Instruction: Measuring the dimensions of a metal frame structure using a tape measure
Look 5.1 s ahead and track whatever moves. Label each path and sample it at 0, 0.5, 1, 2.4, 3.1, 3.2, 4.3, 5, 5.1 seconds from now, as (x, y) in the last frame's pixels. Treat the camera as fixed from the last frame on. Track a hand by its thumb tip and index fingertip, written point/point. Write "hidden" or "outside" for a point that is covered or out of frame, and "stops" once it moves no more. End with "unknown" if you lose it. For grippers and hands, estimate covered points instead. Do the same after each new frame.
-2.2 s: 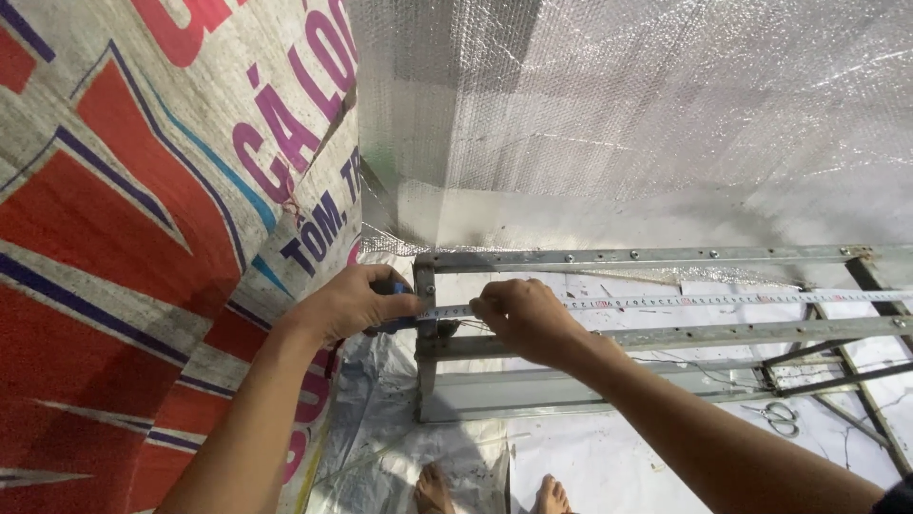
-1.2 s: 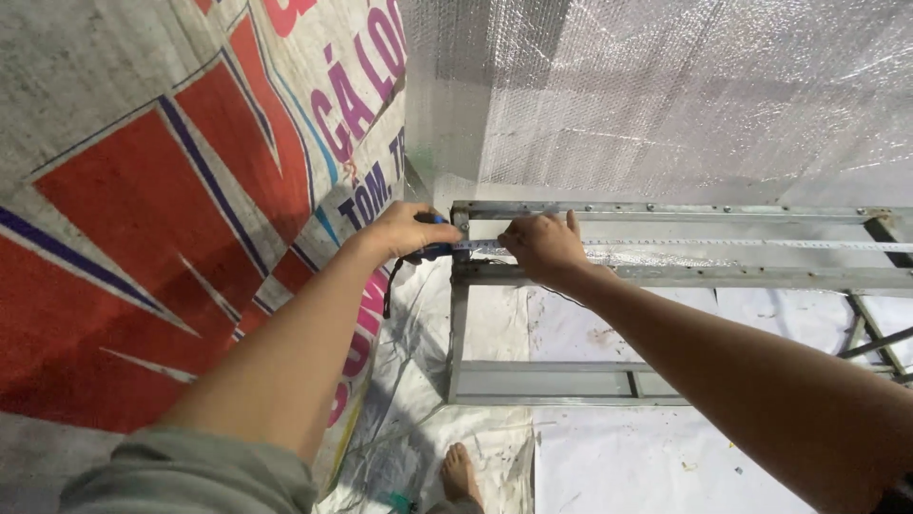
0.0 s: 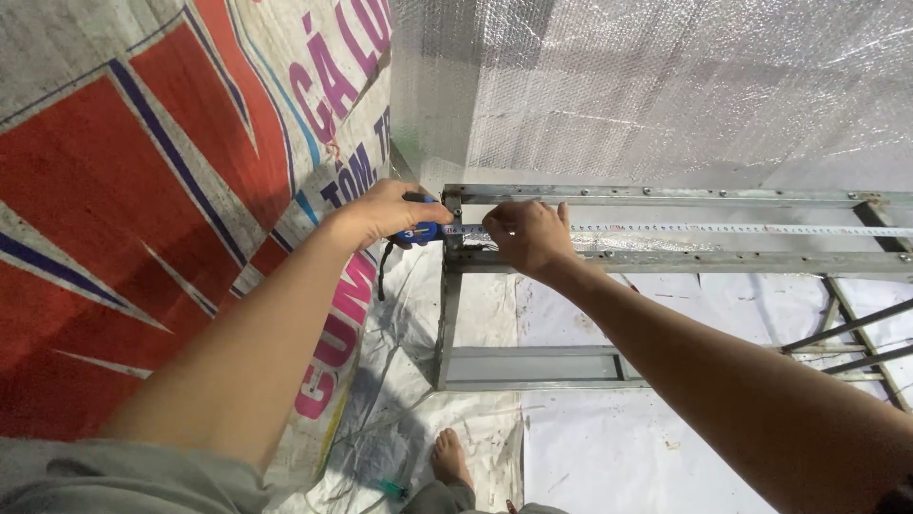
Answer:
blue tape measure: (421, 224) (421, 224) (423, 224) (419, 206) (417, 165) (417, 169) (412, 235) (409, 238) (404, 237)
left hand: (450, 217)/(431, 213) (453, 218)/(432, 216) (463, 218)/(439, 217) (446, 193)/(445, 181) (453, 193)/(444, 153) (451, 194)/(442, 159) (439, 222)/(428, 213) (449, 231)/(425, 224) (448, 227)/(423, 220)
right hand: (488, 223)/(488, 220) (485, 228)/(479, 227) (474, 226)/(475, 226) (475, 202)/(473, 197) (478, 188)/(471, 177) (481, 190)/(475, 182) (472, 283)/(466, 233) (471, 289)/(465, 232) (470, 290)/(464, 229)

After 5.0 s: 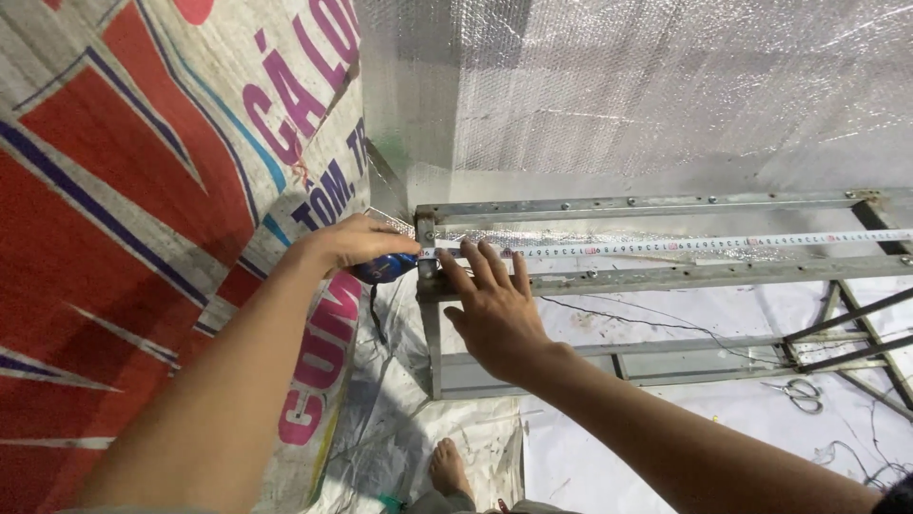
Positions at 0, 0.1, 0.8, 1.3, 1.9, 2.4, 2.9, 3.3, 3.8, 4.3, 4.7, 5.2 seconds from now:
blue tape measure: (387, 264) (381, 263) (377, 261) (369, 271) (361, 264) (358, 248) (362, 257) (367, 260) (376, 263) (376, 265) (374, 261) (359, 244)
left hand: (428, 254)/(404, 245) (426, 251)/(402, 241) (422, 258)/(397, 246) (406, 261)/(398, 254) (391, 252)/(391, 249) (382, 240)/(377, 235) (404, 246)/(384, 233) (416, 249)/(392, 238) (418, 253)/(396, 241) (416, 255)/(402, 247) (407, 251)/(393, 247) (397, 233)/(377, 226)
right hand: (453, 314)/(444, 255) (452, 316)/(443, 253) (457, 322)/(443, 252) (462, 329)/(437, 259) (550, 372)/(539, 334) (550, 431)/(544, 398) (519, 341)/(509, 301) (488, 312)/(472, 259) (438, 325)/(427, 254) (450, 329)/(430, 257) (457, 318)/(434, 258) (495, 278)/(484, 226)

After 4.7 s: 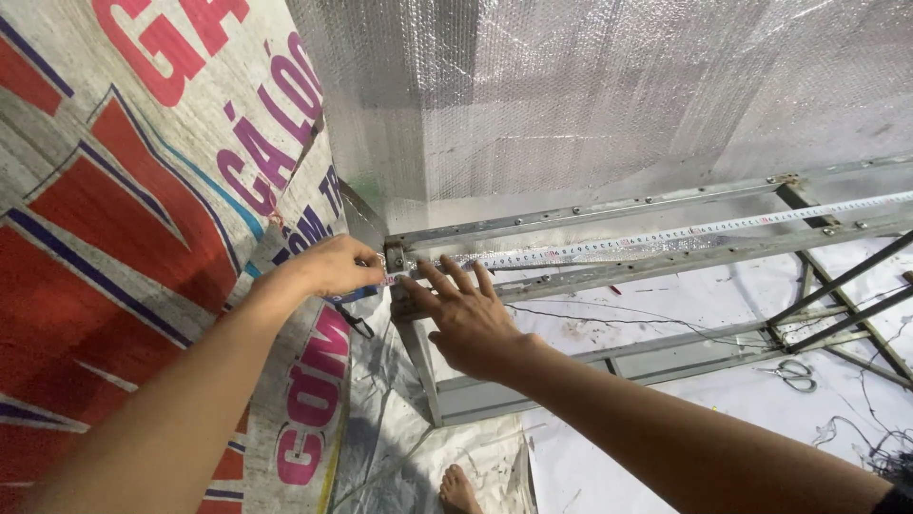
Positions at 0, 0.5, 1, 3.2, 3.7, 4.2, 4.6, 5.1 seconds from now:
blue tape measure: (355, 290) (341, 276) (325, 285) (569, 197) (499, 249) (443, 205) (533, 177) (667, 151)
left hand: (385, 277)/(374, 276) (374, 262)/(358, 258) (347, 271)/(349, 270) (360, 258)/(360, 274) unknown
right hand: (435, 334)/(409, 281) (463, 292)/(449, 247) (639, 265)/(615, 277) outside outside outside outside outside

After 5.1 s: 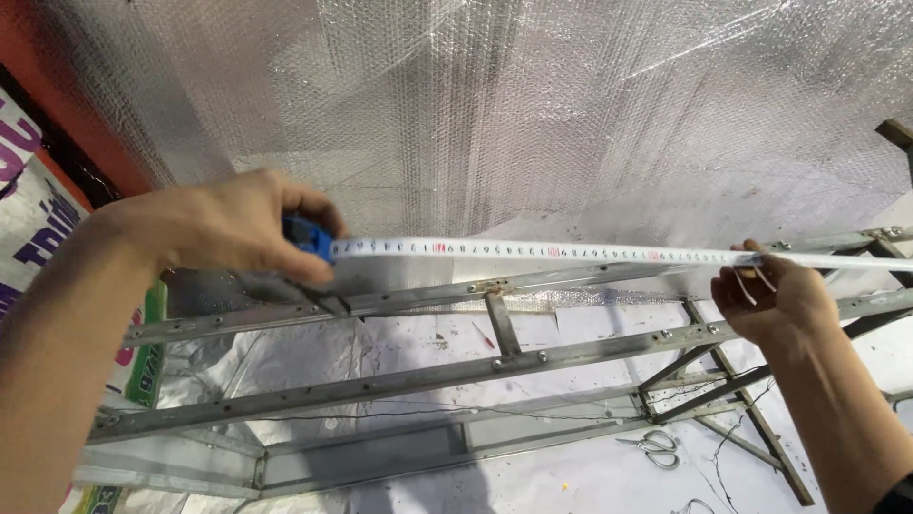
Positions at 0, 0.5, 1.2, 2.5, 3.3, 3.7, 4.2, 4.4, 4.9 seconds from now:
blue tape measure: (307, 243) (452, 248) (511, 300) (501, 292) (571, 330) (667, 226) (757, 202) (767, 232) outside
left hand: (318, 289)/(336, 249) (473, 281)/(470, 258) (529, 321)/(518, 309) (510, 320)/(513, 279) (560, 358)/(575, 328) (651, 253)/(679, 230) (745, 232)/(761, 209) (807, 261)/(792, 243) outside
right hand: (772, 252)/(748, 242) (605, 242)/(593, 227) (550, 292)/(525, 284) (808, 252)/(796, 252) (621, 357)/(616, 368) (865, 420)/(854, 428) outside outside outside

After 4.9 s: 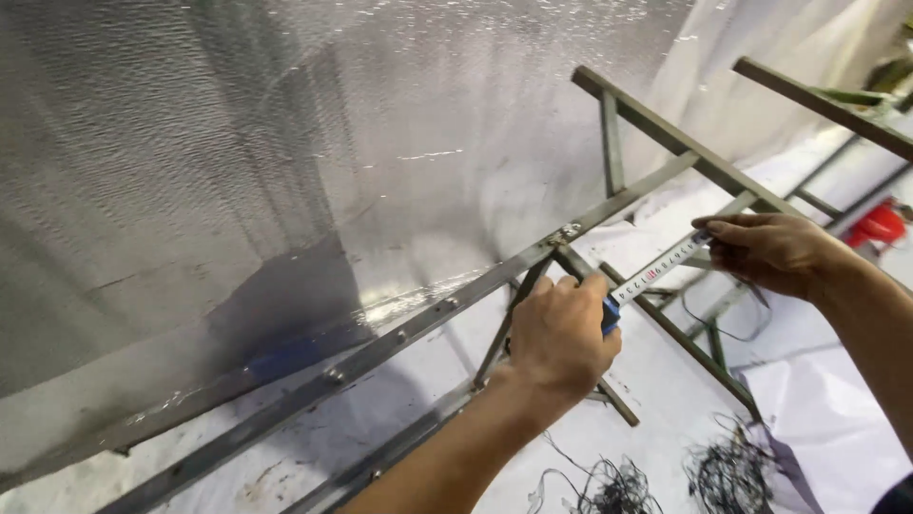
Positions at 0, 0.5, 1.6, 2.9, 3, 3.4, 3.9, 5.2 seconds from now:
blue tape measure: (606, 313) (622, 294) (636, 266) (594, 287) stops
left hand: (610, 323)/(596, 313) (631, 296)/(625, 281) (701, 281)/(685, 247) (651, 310)/(634, 277) (652, 309)/(633, 275) (653, 313)/(642, 281) (647, 314)/(638, 281) (626, 319)/(619, 292)
right hand: (721, 226)/(700, 226) (757, 200)/(731, 206) (789, 154)/(787, 160) (815, 165)/(804, 168) (819, 171)/(807, 169) (808, 168)/(802, 171) (808, 171)/(798, 171) (789, 170)/(785, 175)

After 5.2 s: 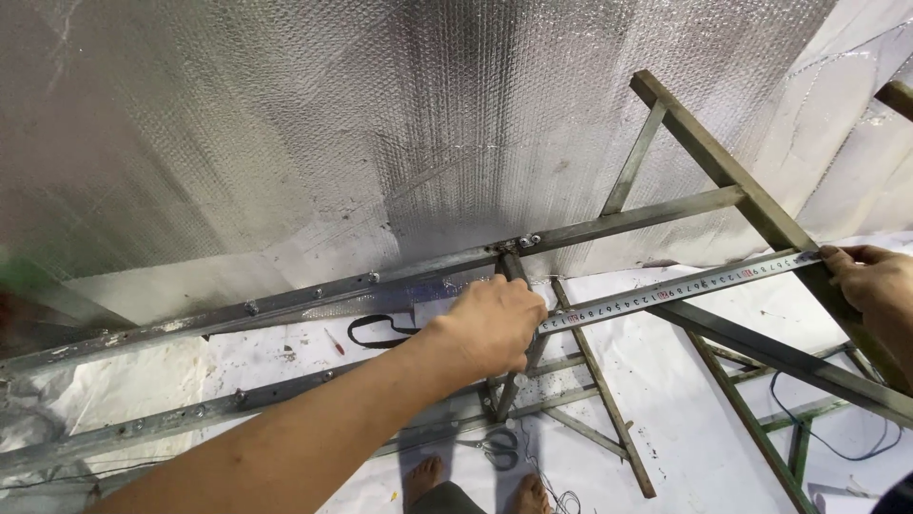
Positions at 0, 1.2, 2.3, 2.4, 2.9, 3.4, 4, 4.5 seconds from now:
blue tape measure: (528, 323) (514, 324) (530, 323) (533, 323) (525, 333) (524, 325) (518, 313) (494, 295)
left hand: (512, 359)/(520, 328) (513, 360)/(527, 315) (520, 353)/(520, 325) (522, 346)/(519, 328) (514, 340)/(514, 335) (517, 339)/(516, 315) (507, 328)/(511, 308) (482, 319)/(493, 298)
right hand: (833, 253)/(831, 259) (826, 255)/(828, 264) (610, 304)/(607, 268) (555, 338)/(552, 290) (526, 377)/(542, 303) outside/(523, 462) outside outside

